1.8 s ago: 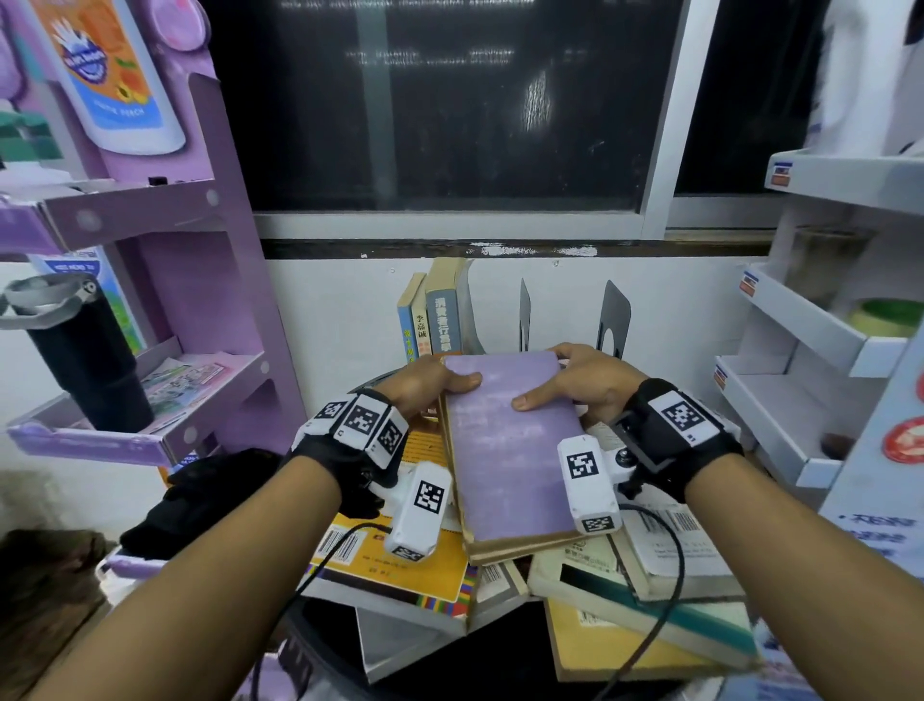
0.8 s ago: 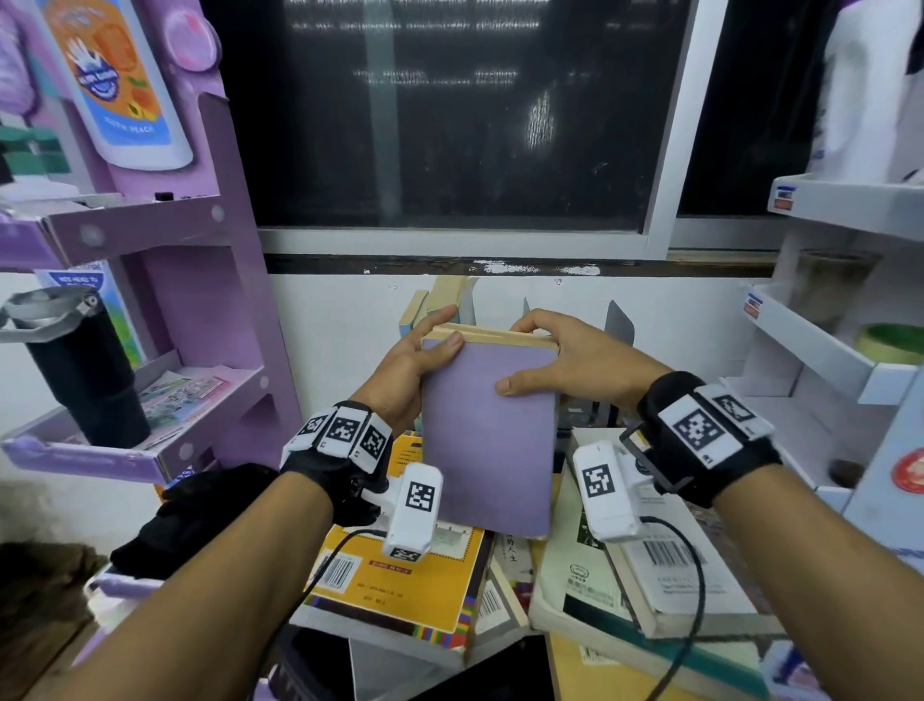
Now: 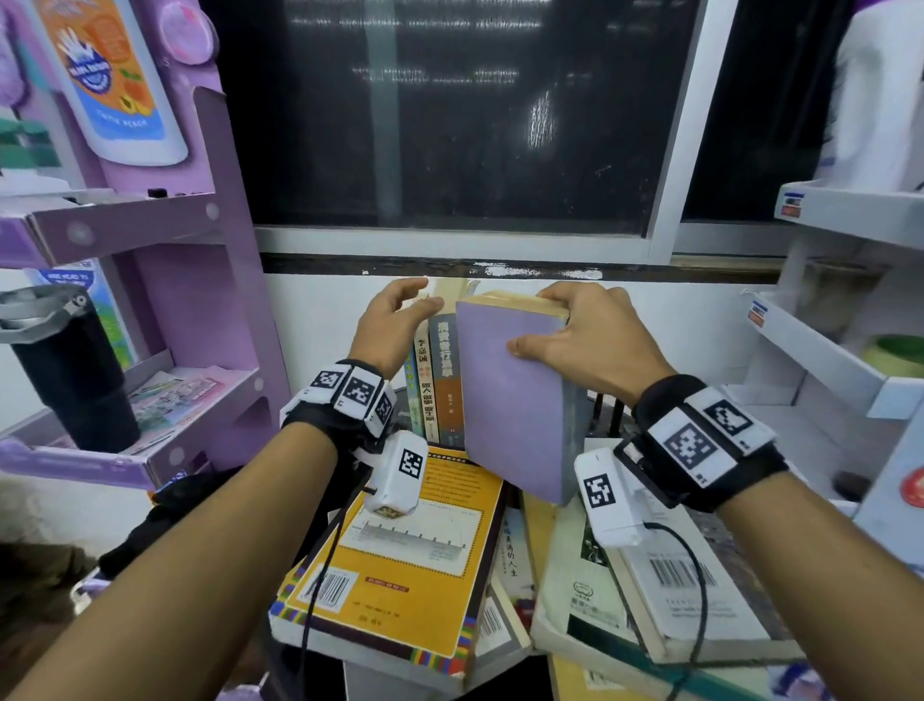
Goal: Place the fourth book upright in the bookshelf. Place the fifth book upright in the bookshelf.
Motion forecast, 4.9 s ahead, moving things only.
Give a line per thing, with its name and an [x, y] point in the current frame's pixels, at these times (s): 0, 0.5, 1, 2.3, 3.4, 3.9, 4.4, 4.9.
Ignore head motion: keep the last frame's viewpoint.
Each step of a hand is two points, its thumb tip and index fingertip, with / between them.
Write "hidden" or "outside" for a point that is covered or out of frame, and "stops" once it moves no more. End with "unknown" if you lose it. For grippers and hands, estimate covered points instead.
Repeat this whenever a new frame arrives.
purple book with blue spine: [520, 397] [498, 371] [478, 363] [472, 369] [468, 372] [472, 373] [505, 384] [505, 384]
left hand: [439, 295]/[430, 281] [461, 310]/[447, 295] [456, 316]/[441, 307] [456, 315]/[442, 305] [454, 315]/[440, 305] [447, 321]/[441, 299] [457, 346]/[462, 320] [585, 418]/[562, 391]
right hand: [509, 339]/[525, 312] [499, 328]/[519, 316] [490, 328]/[504, 318] [462, 390]/[471, 325] [455, 387]/[468, 328] [469, 383]/[487, 321] [515, 404]/[529, 357] [627, 442]/[639, 420]

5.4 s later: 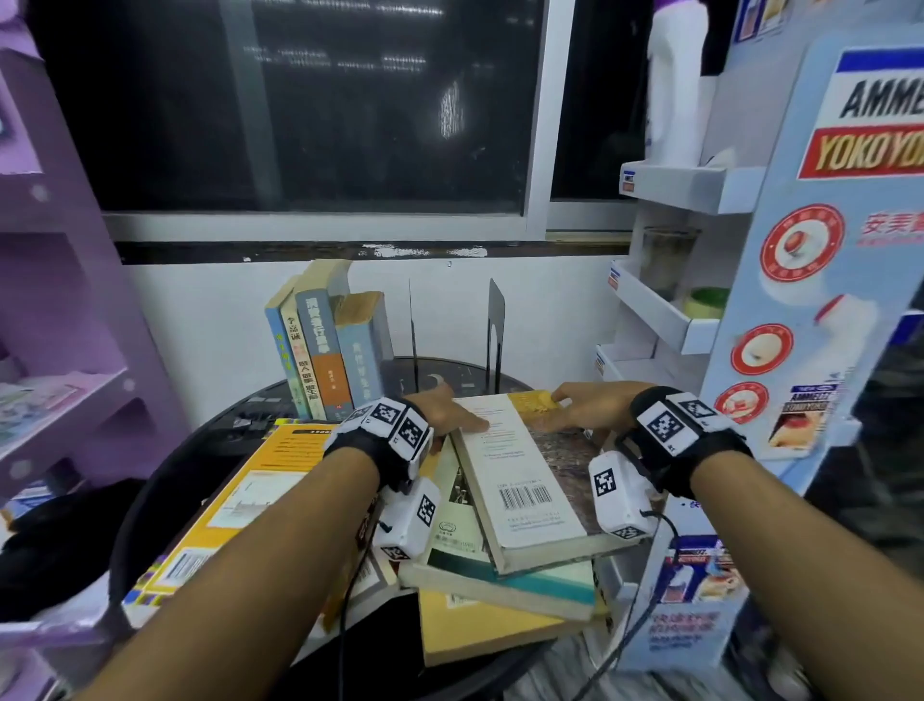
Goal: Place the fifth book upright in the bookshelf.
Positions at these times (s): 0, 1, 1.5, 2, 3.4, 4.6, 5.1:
white and yellow book with painting cover: [541, 474] [498, 431] [455, 390] [447, 399] [413, 328] [397, 333] [392, 348]
left hand: [486, 425]/[451, 398] [458, 379]/[431, 346] [414, 329]/[401, 303] [406, 328]/[408, 295] [367, 307]/[324, 275] [371, 310]/[335, 281] [365, 321]/[335, 276]
right hand: [531, 424]/[556, 399] [508, 409]/[533, 352] [471, 346]/[511, 294] [465, 341]/[464, 291] [408, 270]/[428, 233] [380, 280]/[398, 263] [364, 298]/[395, 281]

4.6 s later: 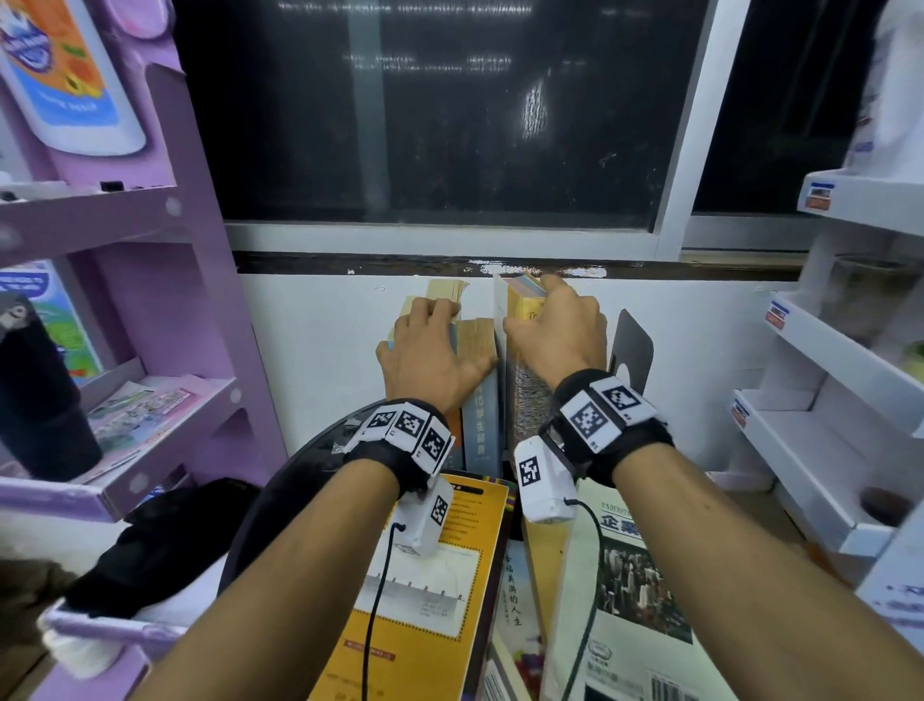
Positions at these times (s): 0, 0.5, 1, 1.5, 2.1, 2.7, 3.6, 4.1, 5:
white and yellow book with painting cover: [527, 379] [512, 389] [518, 402] [522, 399] [518, 399] [514, 398] [511, 398] [511, 400] [509, 415]
left hand: [498, 349]/[457, 311] [490, 361]/[458, 305] [469, 375]/[435, 306] [466, 374]/[434, 304] [468, 374]/[434, 305] [466, 373]/[430, 306] [465, 372]/[431, 305] [466, 373]/[432, 305] [432, 395]/[394, 318]
right hand: [513, 315]/[531, 294] [488, 333]/[522, 313] [490, 400]/[533, 319] [498, 402]/[523, 327] [495, 390]/[517, 323] [496, 400]/[502, 327] [500, 404]/[501, 331] [481, 393]/[494, 332] [499, 386]/[515, 321]

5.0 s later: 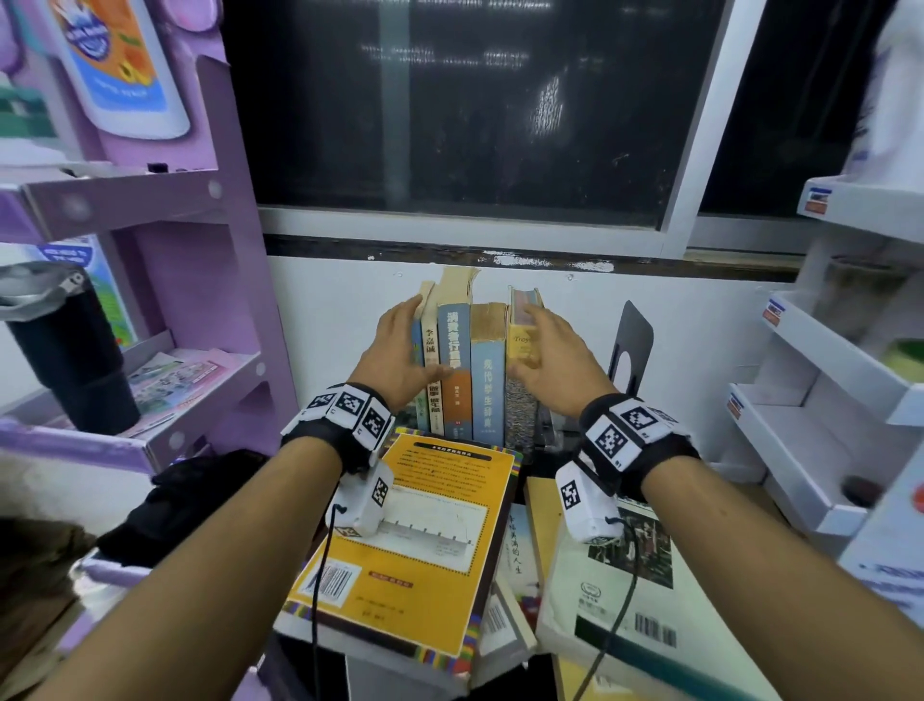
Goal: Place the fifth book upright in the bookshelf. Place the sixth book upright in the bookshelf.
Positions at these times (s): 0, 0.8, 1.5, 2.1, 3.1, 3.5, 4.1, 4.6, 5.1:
orange book with black spine: [411, 538] [413, 528] [417, 502] [472, 457] [587, 449] [667, 423] [612, 356] [577, 351] [558, 361]
left hand: [449, 368]/[416, 297] [425, 492]/[393, 455] [397, 451]/[374, 395] [436, 340]/[420, 315] [535, 304]/[527, 278] [559, 316]/[547, 290] [553, 370]/[549, 297] [541, 359]/[541, 297] [546, 368]/[543, 297]
right hand: [509, 363]/[526, 305] [470, 484]/[501, 489] [446, 465]/[480, 427] [515, 379]/[550, 337] [623, 336]/[627, 307] [688, 304]/[694, 277] [618, 272]/[643, 241] [577, 280]/[603, 250] [551, 308]/[568, 279]

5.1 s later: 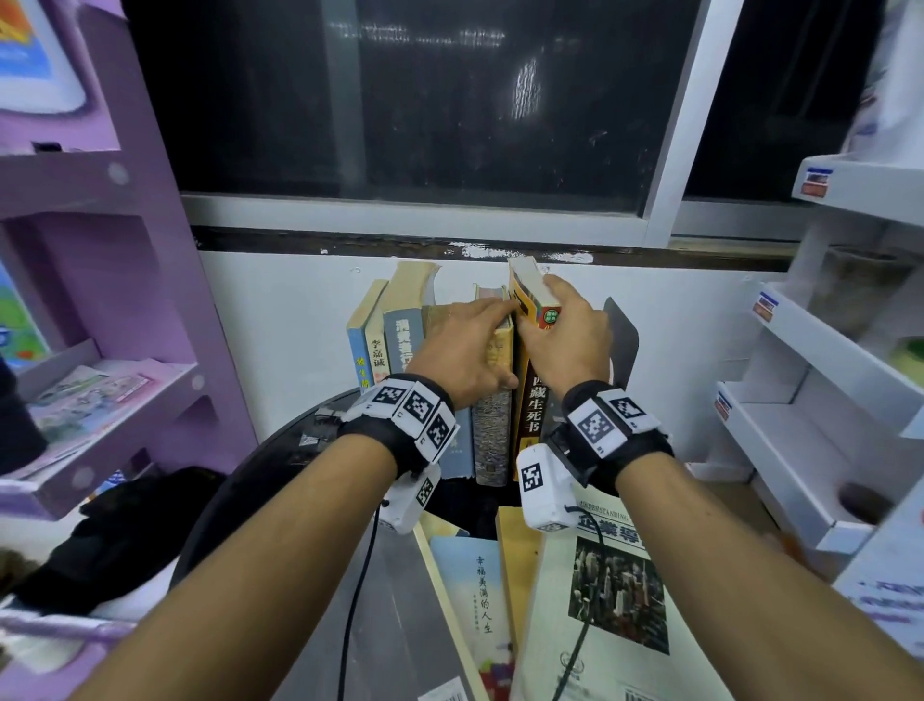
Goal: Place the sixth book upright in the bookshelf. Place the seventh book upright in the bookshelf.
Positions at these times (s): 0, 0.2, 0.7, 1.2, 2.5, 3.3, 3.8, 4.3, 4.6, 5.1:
pale green book with city photo: [618, 607] [618, 607] [618, 607] [618, 607] [621, 601] [624, 600] [627, 588] [620, 564] [622, 521] [607, 480]
left hand: [518, 381]/[513, 298] [520, 382]/[508, 299] [522, 383]/[506, 306] [515, 381]/[507, 305] [600, 517]/[556, 479] [609, 564]/[562, 530] [600, 555]/[576, 492] [579, 526]/[549, 437] [583, 483]/[551, 379] [592, 458]/[548, 360]
right hand: [522, 311]/[542, 276] [516, 309]/[536, 275] [502, 297]/[526, 272] [517, 328]/[538, 283] [685, 523]/[706, 528] [679, 584]/[708, 537] [679, 571]/[715, 519] [686, 535]/[711, 468] [701, 482]/[736, 410] [692, 451]/[752, 363]

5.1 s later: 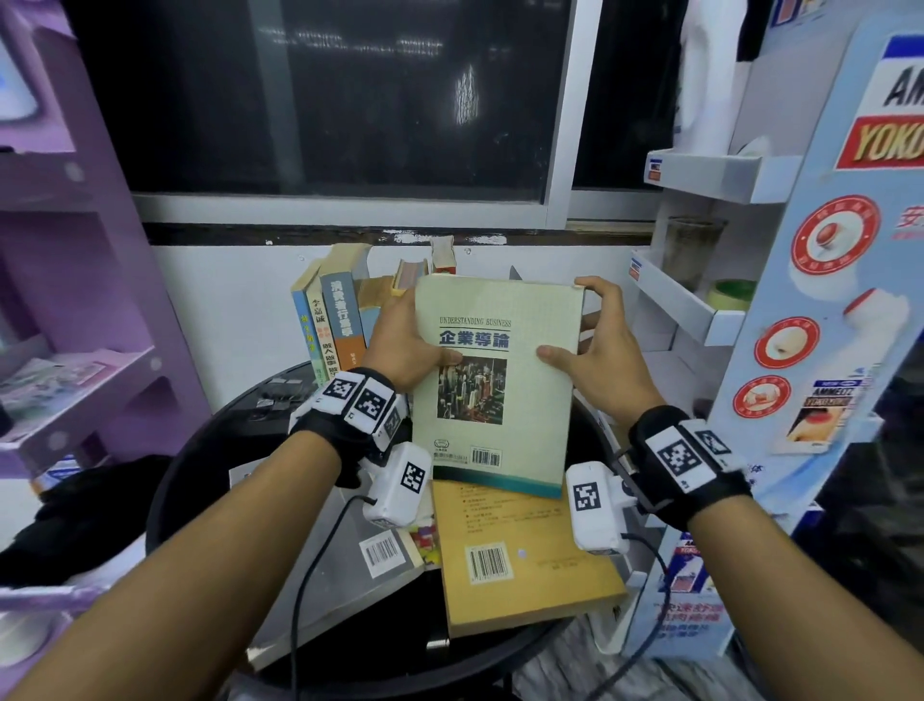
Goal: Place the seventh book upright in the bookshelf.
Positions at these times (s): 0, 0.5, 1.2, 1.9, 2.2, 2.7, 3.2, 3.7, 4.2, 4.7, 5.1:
pale green book with city photo: [494, 383] [493, 398] [488, 407] [513, 355] [503, 327] [479, 317] [467, 319] [465, 328] stops
left hand: [477, 362]/[447, 301] [451, 333]/[424, 297] [433, 307]/[416, 259] [454, 282]/[441, 252] [457, 285]/[448, 254] [444, 296]/[444, 256] [444, 291]/[441, 250] [445, 294]/[443, 251] stops
right hand: [542, 349]/[576, 286] [541, 340]/[568, 300] [513, 332]/[515, 286] [525, 276]/[531, 242] [516, 261]/[525, 235] [479, 267]/[494, 240] [458, 275]/[464, 249] [459, 322]/[463, 255] [451, 327]/[455, 258] [451, 325]/[459, 252] [453, 320]/[466, 259]

